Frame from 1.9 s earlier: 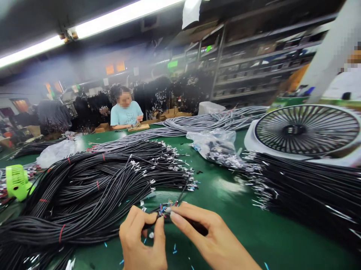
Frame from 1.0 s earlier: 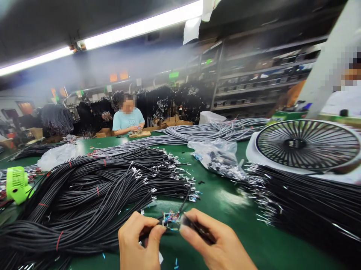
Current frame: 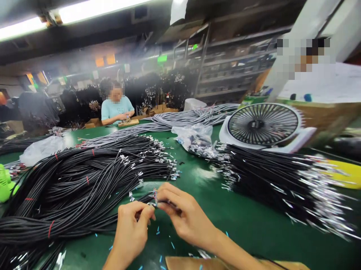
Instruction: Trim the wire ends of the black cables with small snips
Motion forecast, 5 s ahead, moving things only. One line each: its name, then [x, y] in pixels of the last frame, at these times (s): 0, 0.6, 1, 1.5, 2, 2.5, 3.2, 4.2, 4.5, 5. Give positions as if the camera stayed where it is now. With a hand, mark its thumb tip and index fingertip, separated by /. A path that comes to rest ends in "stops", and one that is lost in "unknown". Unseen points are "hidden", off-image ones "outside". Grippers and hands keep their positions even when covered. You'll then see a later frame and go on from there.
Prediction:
small black snips: [174, 205] [170, 194] [170, 204] [179, 202] [181, 208] [181, 205] [180, 209] [181, 214] [175, 204] [180, 208]
left hand: [151, 206]/[157, 223] [149, 205]/[152, 218] [151, 206]/[153, 229] [150, 204]/[150, 226] [150, 206]/[152, 225] [150, 205]/[152, 225] [148, 205]/[148, 213] [149, 207]/[149, 217] [151, 207]/[152, 219] [146, 203]/[152, 219]
right hand: [160, 201]/[161, 211] [154, 199]/[166, 208] [175, 197]/[165, 200] [162, 194]/[159, 199] [163, 201]/[157, 204] [163, 198]/[158, 199] [162, 203]/[161, 210] [168, 207]/[157, 196] [159, 208]/[152, 199] [158, 203]/[154, 192]

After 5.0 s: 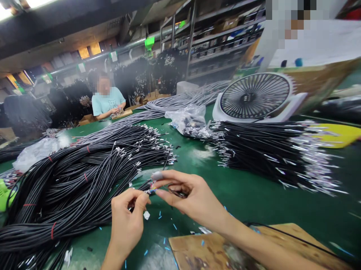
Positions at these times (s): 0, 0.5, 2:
small black snips: [177, 192] [177, 194] [164, 185]
left hand: [144, 192]/[151, 207] [145, 193]/[148, 205] [119, 187]/[110, 171]
right hand: [155, 191]/[150, 181] [157, 194]/[149, 181] [162, 187]/[149, 185]

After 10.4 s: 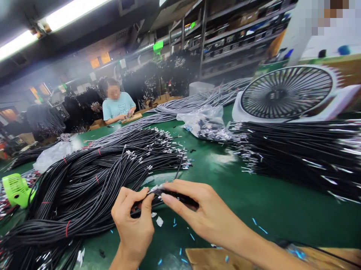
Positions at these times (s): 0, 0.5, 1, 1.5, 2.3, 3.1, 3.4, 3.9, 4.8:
small black snips: [182, 199] [183, 199] [182, 185] [181, 189] [183, 197] [183, 198] [184, 199] [185, 199] [180, 191]
black cable with colored wire ends: [144, 200] [146, 201] [149, 197] [151, 198] [154, 201] [146, 195] [147, 195] [148, 194] [150, 197]
left hand: [147, 192]/[151, 195] [144, 193]/[154, 202] [148, 191]/[155, 194] [153, 193]/[162, 198] [157, 196]/[165, 205] [151, 189]/[157, 192] [152, 189]/[158, 193] [153, 191]/[160, 206] [158, 196]/[162, 204]
right hand: [162, 193]/[157, 199] [158, 192]/[156, 206] [162, 180]/[167, 196] [159, 190]/[171, 200] [169, 191]/[173, 207] [161, 191]/[152, 194] [162, 191]/[154, 196] [164, 190]/[155, 193] [160, 193]/[163, 197]

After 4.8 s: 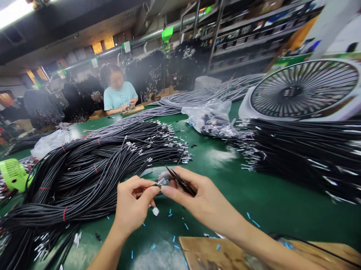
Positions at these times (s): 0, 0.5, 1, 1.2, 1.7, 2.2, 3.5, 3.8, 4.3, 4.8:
small black snips: [182, 182] [182, 187] [181, 183] [179, 178] [177, 186] [177, 180] [185, 186] [181, 205] [182, 191] [186, 193]
black cable with colored wire ends: [149, 187] [152, 191] [158, 183] [150, 184] [146, 189] [149, 183] [150, 190] [144, 192] [142, 190] [144, 192]
left hand: [157, 187]/[161, 194] [164, 189]/[159, 210] [153, 172]/[152, 187] [164, 181]/[161, 193] [156, 186]/[158, 193] [149, 181]/[158, 191] [156, 187]/[159, 192] [152, 186]/[157, 187] [150, 186]/[156, 183] [151, 187]/[157, 183]
right hand: [160, 183]/[162, 188] [164, 182]/[168, 195] [179, 178]/[170, 183] [164, 175]/[164, 182] [162, 181]/[160, 188] [157, 178]/[165, 191] [167, 183]/[166, 193] [167, 202]/[168, 212] [164, 185]/[152, 186] [161, 184]/[153, 190]

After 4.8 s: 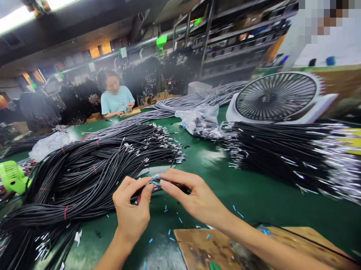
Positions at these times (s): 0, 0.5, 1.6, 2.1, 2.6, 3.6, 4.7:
small black snips: [179, 187] [179, 186] [183, 189] [183, 188] [182, 189] [178, 178] [189, 178]
black cable with colored wire ends: [142, 188] [142, 189] [144, 188] [144, 189] [144, 188] [150, 186] [147, 189]
left hand: [149, 183]/[154, 179] [149, 183]/[154, 179] [146, 183]/[155, 186] [149, 184]/[154, 185] [147, 184]/[156, 195] [156, 188]/[161, 204] [155, 188]/[158, 196]
right hand: [158, 180]/[150, 186] [158, 181]/[150, 187] [161, 181]/[155, 185] [161, 180]/[156, 185] [161, 181]/[155, 185] [160, 181]/[173, 186] [169, 173]/[175, 185]

